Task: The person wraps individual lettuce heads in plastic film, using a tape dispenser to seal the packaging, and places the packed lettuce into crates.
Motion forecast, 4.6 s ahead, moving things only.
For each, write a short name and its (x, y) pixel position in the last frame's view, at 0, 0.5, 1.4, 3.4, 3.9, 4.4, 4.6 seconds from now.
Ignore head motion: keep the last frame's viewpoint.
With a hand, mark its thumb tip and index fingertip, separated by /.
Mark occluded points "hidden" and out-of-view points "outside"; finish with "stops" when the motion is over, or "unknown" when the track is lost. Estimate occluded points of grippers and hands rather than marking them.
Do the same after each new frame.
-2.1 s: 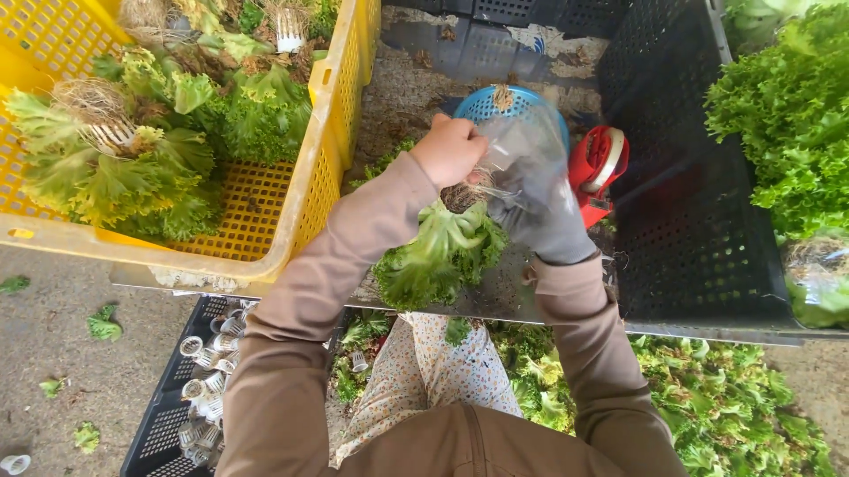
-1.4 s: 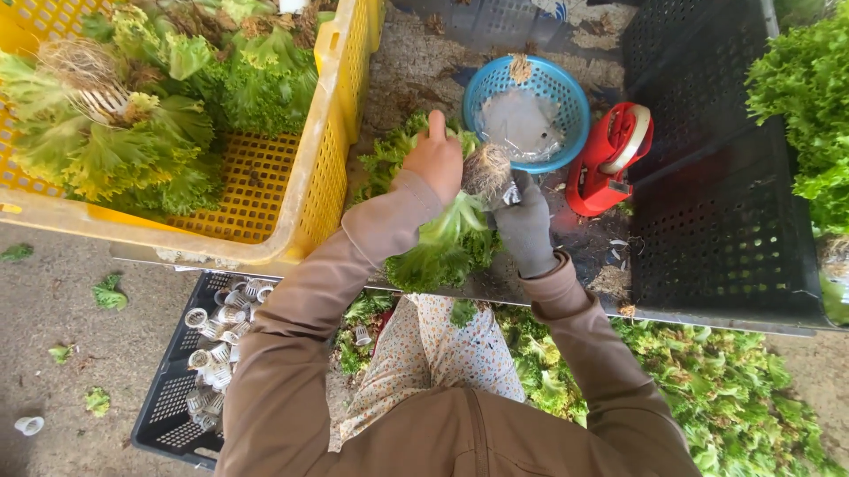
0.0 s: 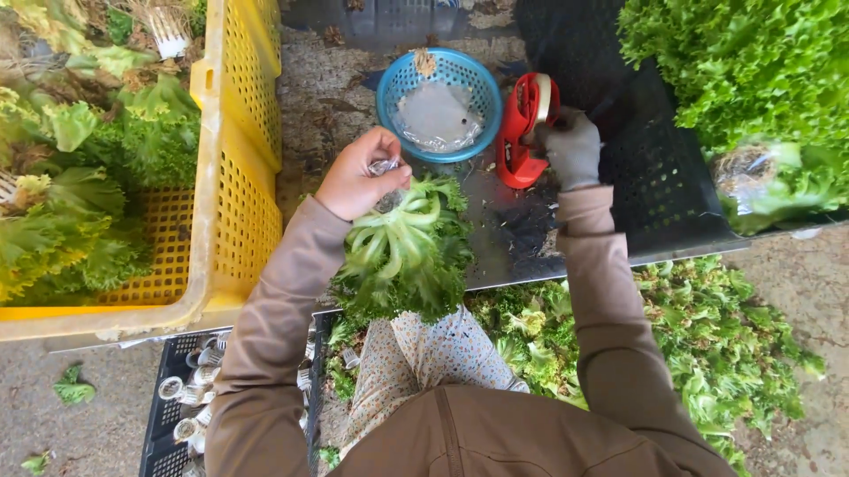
green lettuce head: (402, 241) (392, 243) (380, 275) hidden hidden hidden hidden
green lettuce head: (53, 232) (53, 232) (53, 232) outside outside (384, 179) (448, 253)
clear plastic bag: (386, 179) (381, 189) (386, 209) hidden hidden hidden hidden
white plastic net cup: (7, 189) (7, 189) (7, 189) hidden outside (323, 79) (444, 203)
left hand: (407, 173)/(398, 158) (394, 146)/(390, 147) (368, 202)/(385, 176) outside outside (352, 109)/outside (452, 197)/(447, 103)
right hand: (536, 133)/(541, 120) (513, 194)/(512, 193) (372, 246)/(374, 211) (557, 190)/(530, 124) (516, 286)/(513, 272) (544, 295)/(527, 259) (539, 289)/(548, 283)

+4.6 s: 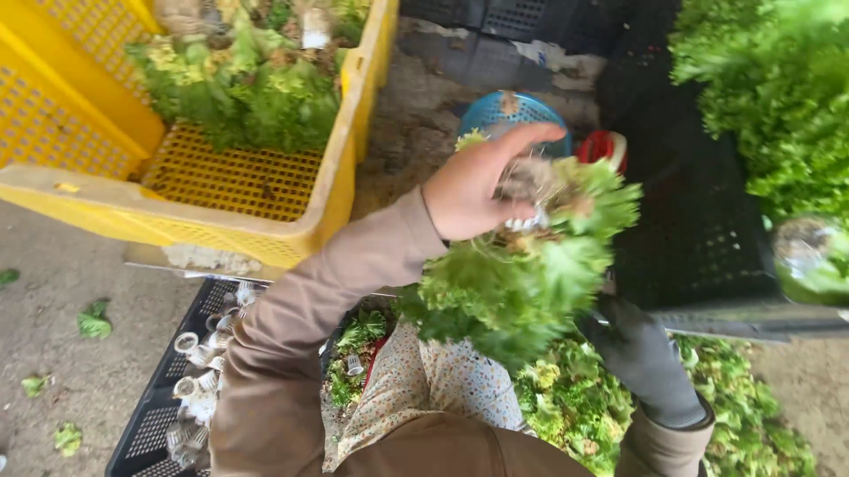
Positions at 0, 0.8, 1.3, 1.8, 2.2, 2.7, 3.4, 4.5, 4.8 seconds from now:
green lettuce head: (520, 258) (500, 253) (487, 251) (485, 255) (469, 261) (460, 207) (445, 222) (446, 247) (445, 246)
white plastic net cup: (525, 215) (519, 247) (522, 251) (532, 252) (525, 251) (466, 169) (471, 182) (463, 194) (464, 195)
left hand: (536, 210)/(558, 128) (487, 237)/(484, 210) (525, 269)/(512, 241) (526, 268)/(514, 242) (530, 267)/(517, 238) (489, 192)/(464, 159) (492, 207)/(468, 175) (486, 178)/(444, 171) (494, 179)/(448, 172)
right hand: (582, 323)/(592, 319) (525, 235)/(533, 220) (537, 238)/(532, 218) (556, 243)/(544, 226) (541, 266)/(541, 246) (574, 395)/(590, 378) (456, 236)/(473, 233) (448, 226)/(476, 195) (438, 224)/(480, 188)

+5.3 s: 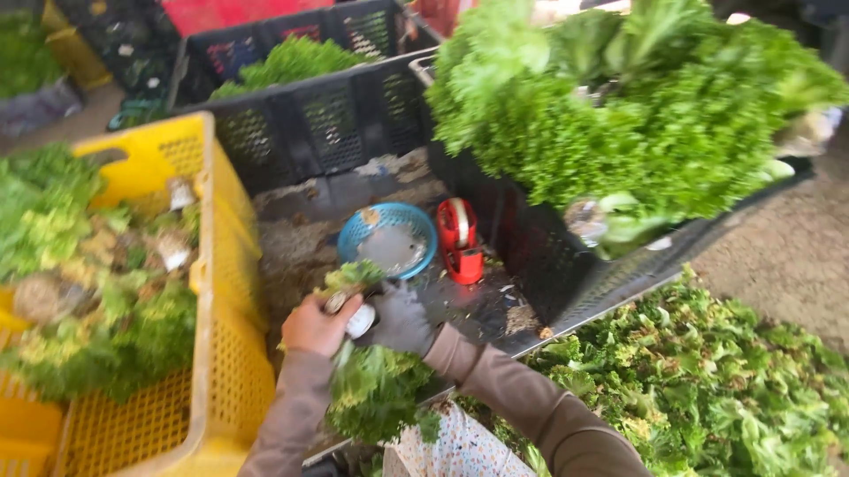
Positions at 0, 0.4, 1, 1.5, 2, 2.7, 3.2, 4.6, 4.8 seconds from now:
green lettuce head: (365, 360) (374, 361) (370, 361) (355, 344) (360, 355) (366, 362) (361, 371) (369, 377) (376, 375)
white plastic net cup: (353, 315) (360, 318) (359, 316) (331, 316) (355, 310) (356, 317) (350, 321) (349, 327) (352, 317)
loose lettuce leaf: hidden hidden hidden (446, 375) outside stops
left hand: (368, 300)/(332, 311) (368, 298)/(335, 312) (373, 294)/(331, 305) (339, 303)/(310, 299) (362, 300)/(342, 282) (360, 305)/(341, 284) (351, 307)/(339, 285) (351, 319)/(344, 293) (373, 325)/(339, 303)
right hand: (349, 332)/(365, 294) (368, 311)/(375, 305) (365, 327)/(362, 310) (475, 366)/(459, 341) (372, 349)/(376, 335) (376, 340)/(375, 344) (358, 341)/(370, 296) (364, 349)/(371, 304) (369, 358)/(376, 306)

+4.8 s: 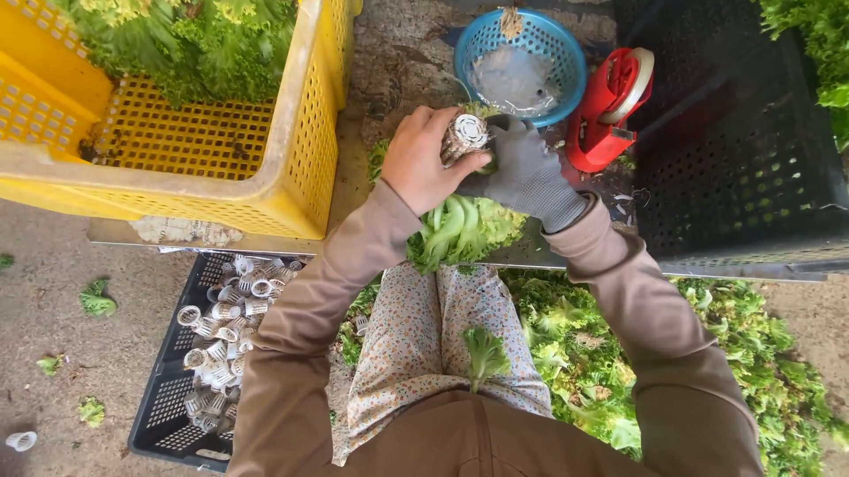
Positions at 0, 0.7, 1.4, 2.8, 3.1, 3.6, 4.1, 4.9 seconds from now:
green lettuce head: (458, 215) (462, 216) (456, 191) (465, 213) (479, 223) (486, 233) (470, 232) (467, 222)
white plastic net cup: (464, 138) (464, 148) (448, 113) (457, 137) (481, 137) (494, 142) (519, 198) (609, 214)
loose lettuce leaf: hidden hidden hidden (546, 241) (594, 342) stops
left hand: (485, 159)/(456, 112) (477, 126)/(454, 115) (455, 78)/(437, 106) (480, 137)/(446, 88) (491, 135)/(484, 84) (505, 143)/(485, 104) (512, 194)/(511, 114) (468, 181)/(469, 171)
right hand: (459, 193)/(490, 139) (475, 168)/(474, 150) (549, 227)/(539, 210) (534, 194)/(538, 206) (544, 198)/(538, 203) (509, 182)/(520, 188) (514, 223)/(508, 172) (579, 254)/(584, 227)

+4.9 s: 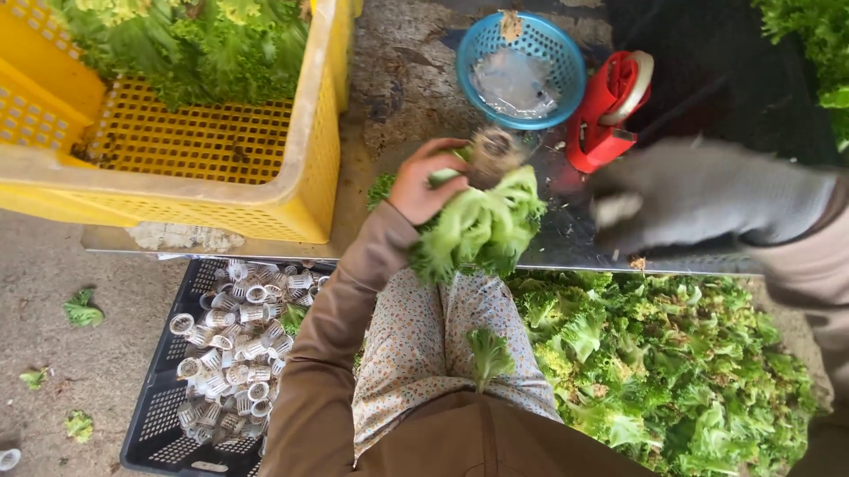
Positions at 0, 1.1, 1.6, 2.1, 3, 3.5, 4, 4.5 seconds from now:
green lettuce head: (475, 219) (464, 147) (467, 126) (433, 105) (433, 105) (433, 105) (433, 105) (459, 148)
clear plastic bag: hidden hidden (498, 82) (485, 102) (492, 200) (533, 167) (515, 101) (487, 136)
left hand: (470, 178)/(471, 169) (439, 131)/(435, 125) (445, 125)/(442, 110) (468, 84)/(470, 86) (499, 164)/(477, 186) (522, 97)/(520, 117) (474, 97)/(467, 103) (445, 130)/(450, 119)
right hand: (587, 249)/(589, 223) (553, 95)/(561, 71) (515, 78)/(512, 73) (481, 162)/(487, 120) (492, 188)/(515, 149) (549, 126)/(536, 131) (540, 82)/(526, 82) (496, 156)/(498, 144)

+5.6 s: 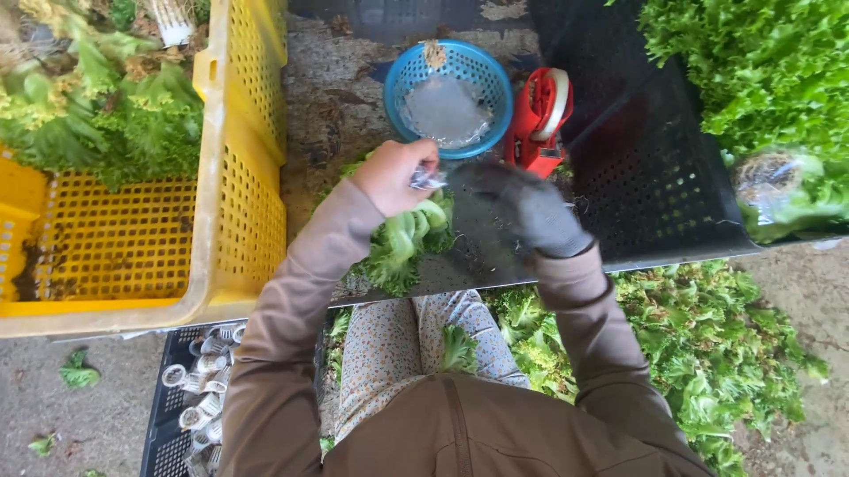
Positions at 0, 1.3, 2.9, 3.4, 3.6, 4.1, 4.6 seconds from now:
green lettuce head: (402, 232) (414, 240) hidden outside outside hidden hidden
clear plastic bag: (426, 179) (398, 168) hidden hidden hidden hidden hidden
left hand: (435, 192)/(432, 171) (403, 136)/(391, 141) unknown
right hand: (484, 189)/(477, 175) (412, 182)/(421, 173) unknown

